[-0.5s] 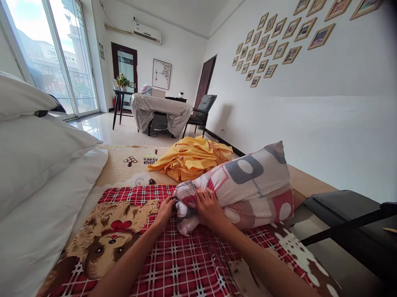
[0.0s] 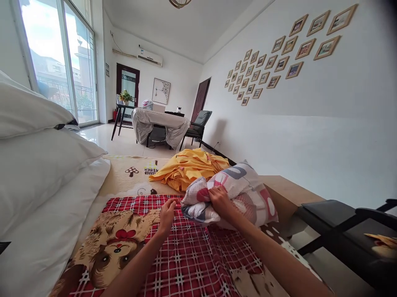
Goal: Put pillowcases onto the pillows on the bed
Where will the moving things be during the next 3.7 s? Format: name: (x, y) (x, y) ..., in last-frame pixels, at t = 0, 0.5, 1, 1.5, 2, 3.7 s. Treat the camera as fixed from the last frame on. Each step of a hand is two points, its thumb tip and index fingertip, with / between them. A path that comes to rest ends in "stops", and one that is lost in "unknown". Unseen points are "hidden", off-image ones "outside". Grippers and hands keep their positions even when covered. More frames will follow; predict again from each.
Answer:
pillow with red and grey geometric pattern: (231, 196) (230, 203) (234, 204) (230, 202) (228, 201) (268, 216)
red plaid pillowcase with puppy print: (180, 252) (180, 252) (180, 252) (180, 252) (180, 252) (196, 253)
left hand: (177, 200)/(180, 201) (206, 218)/(196, 196) (205, 235)/(199, 214) (197, 229)/(202, 224) (200, 239)/(203, 238) (210, 237)/(208, 242)
right hand: (212, 195)/(208, 198) (207, 202)/(209, 209) (200, 207)/(198, 210) (221, 227)/(199, 210) (230, 217)/(205, 196) (241, 203)/(243, 207)

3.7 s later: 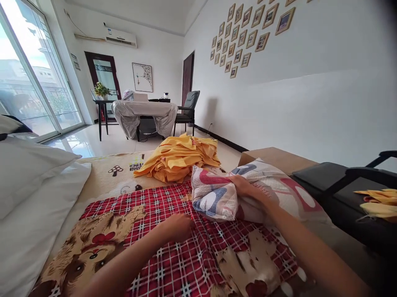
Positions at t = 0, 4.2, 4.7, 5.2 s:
pillow with red and grey geometric pattern: (251, 193) hidden hidden (127, 231)
red plaid pillowcase with puppy print: (174, 246) (47, 209) (36, 120) (110, 160)
left hand: (193, 225)/(192, 229) (200, 157)/(193, 165) (160, 130)/(166, 130) (107, 178)/(113, 176)

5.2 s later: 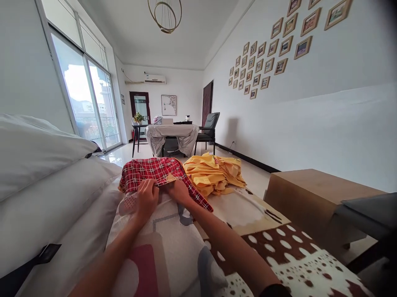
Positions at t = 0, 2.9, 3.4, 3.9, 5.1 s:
pillow with red and grey geometric pattern: (164, 235) (159, 243) (176, 214) (159, 238) (172, 247)
red plaid pillowcase with puppy print: (158, 173) hidden (148, 244) (139, 192) (152, 196)
right hand: (163, 189)/(166, 182) outside (196, 198)/(189, 187) (169, 250)/(161, 241) (156, 296)/(149, 277)

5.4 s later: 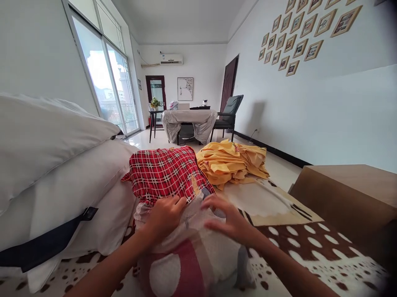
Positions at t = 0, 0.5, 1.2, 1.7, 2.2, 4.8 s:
pillow with red and grey geometric pattern: (189, 231) (187, 225) (183, 229) (183, 224) (182, 221) (187, 210)
red plaid pillowcase with puppy print: (167, 175) (168, 171) (176, 177) stops
left hand: (180, 203)/(180, 210) (182, 197)/(181, 203) (202, 198)/(204, 199) (175, 190)/(179, 190) (153, 192)/(158, 188) (152, 207)/(157, 198)
right hand: (202, 224)/(198, 210) (199, 212)/(198, 194) (200, 214)/(194, 214) (206, 211)/(198, 208) (210, 202)/(204, 193) (183, 222)/(172, 209)

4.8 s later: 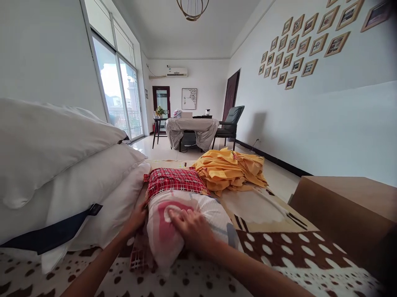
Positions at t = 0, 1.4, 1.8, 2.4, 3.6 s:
pillow with red and grey geometric pattern: (183, 210) (175, 217) (173, 222) (173, 228) (192, 221)
red plaid pillowcase with puppy print: (176, 181) (168, 182) (168, 186) (172, 188) (173, 189)
left hand: (152, 207)/(156, 199) (171, 185)/(175, 184) (192, 190)/(194, 191) (187, 204)/(190, 203) (169, 215)/(168, 220)
right hand: (179, 221)/(170, 209) (198, 242)/(195, 203) (186, 226)/(179, 209) (190, 218)/(188, 212) (165, 227)/(164, 214)

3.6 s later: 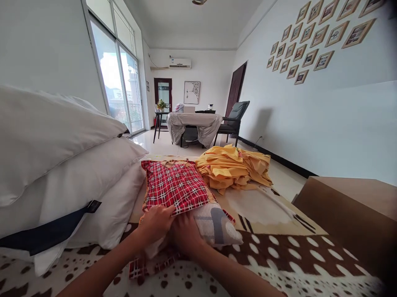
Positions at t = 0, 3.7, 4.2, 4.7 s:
pillow with red and grey geometric pattern: (195, 221) hidden (183, 240) (187, 259)
red plaid pillowcase with puppy print: (176, 187) hidden (176, 196) (176, 204)

